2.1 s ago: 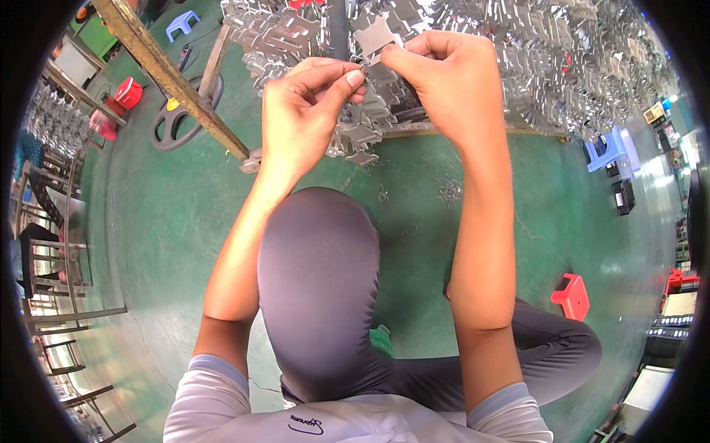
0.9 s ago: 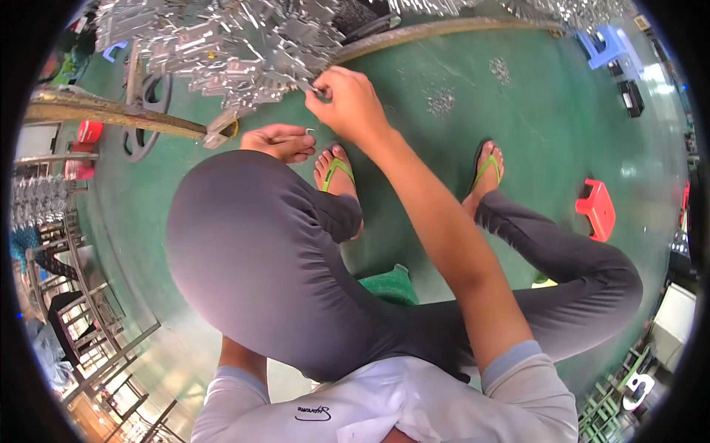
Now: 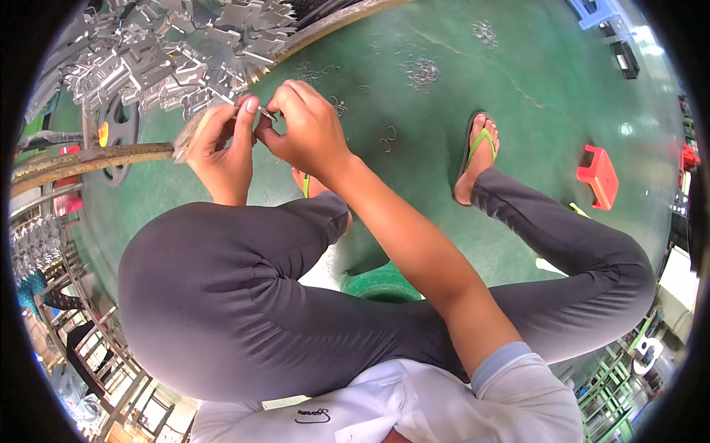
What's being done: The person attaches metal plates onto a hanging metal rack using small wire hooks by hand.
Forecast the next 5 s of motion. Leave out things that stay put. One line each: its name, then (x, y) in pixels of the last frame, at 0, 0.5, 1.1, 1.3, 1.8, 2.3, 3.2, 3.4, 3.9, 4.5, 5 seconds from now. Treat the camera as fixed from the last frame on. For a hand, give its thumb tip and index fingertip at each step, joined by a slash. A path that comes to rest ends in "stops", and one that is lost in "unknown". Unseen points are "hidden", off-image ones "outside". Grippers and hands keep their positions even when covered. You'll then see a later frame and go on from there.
hanging rack of metal plates: (177, 50) (177, 50) (177, 50) (177, 50) (177, 50) (177, 50) (177, 50) (177, 50) (177, 50) (172, 39) (202, 59)
notched metal plate: (263, 112) (245, 110) (243, 108) (245, 107) (243, 109) (246, 112) (263, 104) (262, 88) (281, 83) (279, 85) (284, 76)
small wire hook: hidden hidden (296, 85) (266, 91) (265, 103) (264, 111) hidden hidden hidden hidden hidden
left hand: (252, 106)/(245, 105) (232, 109)/(230, 101) (228, 107)/(226, 98) (229, 107)/(229, 101) (220, 108)/(223, 101) (222, 106)/(226, 105) (256, 120)/(255, 111) (264, 116)/(264, 107) (221, 105)/(227, 96) (239, 102)/(252, 93) (251, 91)/(266, 87)
right hand: (265, 121)/(276, 110) (358, 89)/(362, 83) (304, 92)/(306, 85) (278, 105)/(273, 88) (271, 115)/(273, 106) (268, 118)/(271, 112) (249, 111)/(266, 106) (254, 102)/(267, 96) (277, 102)/(290, 98) (270, 98)/(300, 96) (275, 86)/(296, 88)

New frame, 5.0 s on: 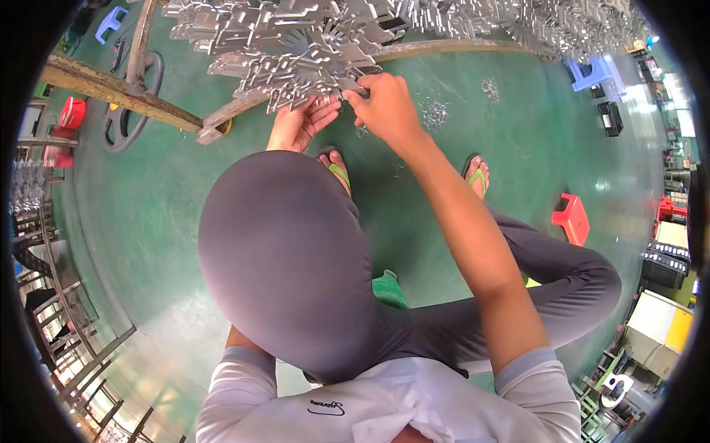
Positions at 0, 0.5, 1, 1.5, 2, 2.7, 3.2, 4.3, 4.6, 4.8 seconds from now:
hanging rack of metal plates: (305, 47) (302, 57) (302, 48) (285, 5) outside outside outside (278, 5) outside outside
left hand: (310, 92)/(322, 93) (317, 100)/(323, 92) (313, 99)/(325, 99) (311, 91)/(317, 90) (309, 93)/(316, 90) (313, 87)/(321, 89) (306, 91)/(315, 85) (301, 96)/(316, 90) (302, 101)/(319, 92) (298, 106)/(320, 98)
right hand: (348, 93)/(361, 100) (348, 91)/(361, 82) (345, 99)/(358, 96) (370, 91)/(372, 81) (384, 55)/(401, 28) outside outside (349, 97)/(355, 94) (360, 96)/(361, 83) (384, 47)/(400, 3)

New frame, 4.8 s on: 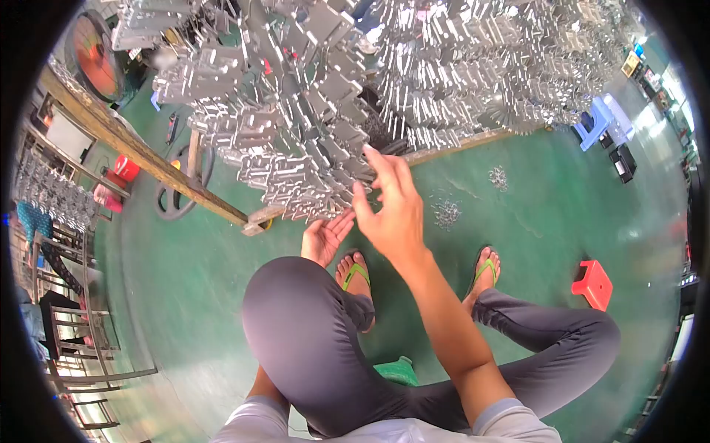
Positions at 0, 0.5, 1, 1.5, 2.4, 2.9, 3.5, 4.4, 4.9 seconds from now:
hanging rack of metal plates: (286, 105) (275, 56) (268, 26) (273, 5) (302, 50) (315, 76) (309, 85) (332, 112) (309, 124)
left hand: (322, 216)/(340, 209) (301, 179)/(302, 161) (283, 67)/(267, 48) (273, 54)/(261, 32) outside outside outside outside unknown
right hand: (362, 185)/(369, 150) (332, 155)/(340, 110) (352, 66)/(363, 37) outside outside outside (352, 22)/(347, 17) (386, 18)/(374, 16) unknown

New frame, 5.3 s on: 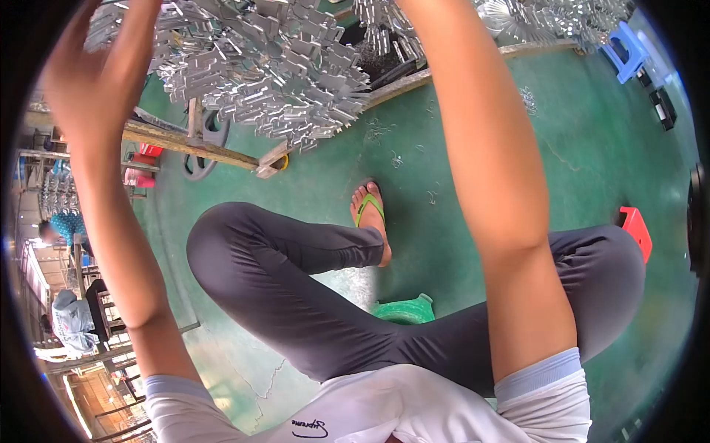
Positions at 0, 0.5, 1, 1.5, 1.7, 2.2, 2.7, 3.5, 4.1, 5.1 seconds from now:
hanging rack of metal plates: (251, 63) (254, 75) (254, 89) (255, 94) (254, 97) (250, 109) (252, 111) (250, 108) (261, 97) (209, 45)

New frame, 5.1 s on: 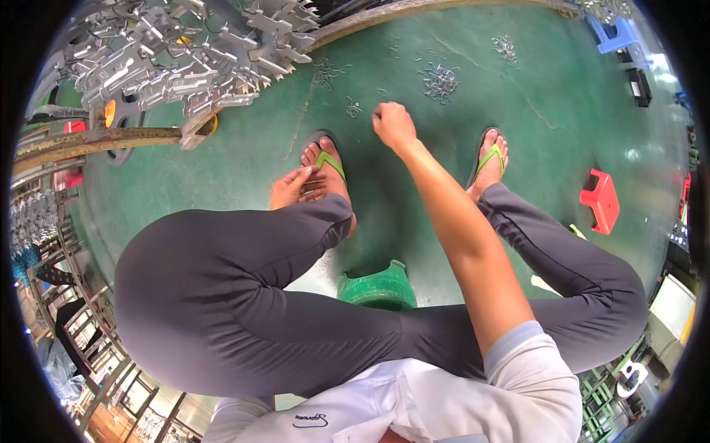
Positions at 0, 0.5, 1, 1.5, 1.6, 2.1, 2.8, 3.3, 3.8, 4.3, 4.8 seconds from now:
notched metal plate: hidden hidden hidden hidden hidden (230, 72) (184, 231) stops
small wire hook: hidden (329, 108) (307, 146) (258, 137) (236, 140) (169, 42) hidden hidden hidden hidden hidden
left hand: (307, 169)/(316, 169) (297, 153)/(305, 152) (299, 145)/(305, 134) (249, 150)/(252, 139) (231, 148)/(237, 139) (158, 69)/(166, 46) unknown
right hand: (376, 116)/(378, 114) (333, 107)/(340, 103) (311, 140)/(316, 130) (270, 36)/(282, 23) (271, 38)/(283, 29) (295, 80)/(292, 61) (258, 100)/(257, 77) unknown

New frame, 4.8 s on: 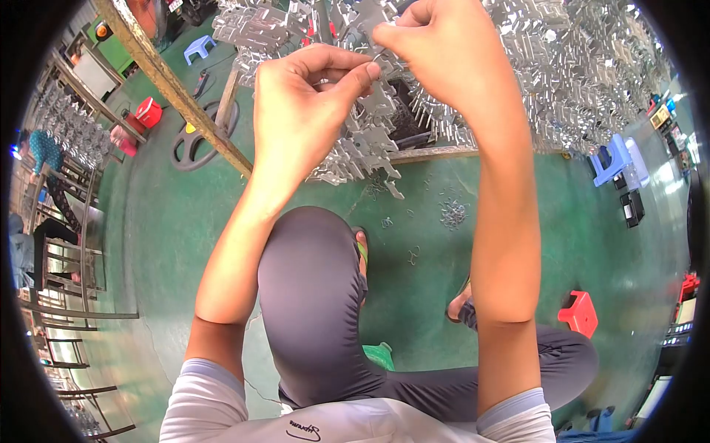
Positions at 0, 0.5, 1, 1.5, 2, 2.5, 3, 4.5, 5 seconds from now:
notched metal plate: (394, 188) (394, 188) (394, 188) (394, 188) (424, 190) (424, 186) (416, 173) (405, 173) (393, 170)
small wire hook: hidden hidden hidden hidden hidden hidden (386, 209) (377, 191) hidden
left hand: (371, 72)/(367, 65) (366, 68)/(360, 59) (371, 69)/(366, 69) (364, 81)/(356, 75) (383, 229)/(382, 231) (391, 186)/(389, 177) (379, 186)/(379, 175) (370, 190)/(366, 187) (373, 197)/(372, 193)
right hand: (390, 30)/(409, 53) (407, 28)/(428, 63) (392, 52)/(415, 72) (365, 193)/(378, 177) (392, 187)/(398, 182) (392, 197)/(397, 192) (387, 218)/(387, 216) (378, 197)/(378, 192) (380, 192)/(381, 189)

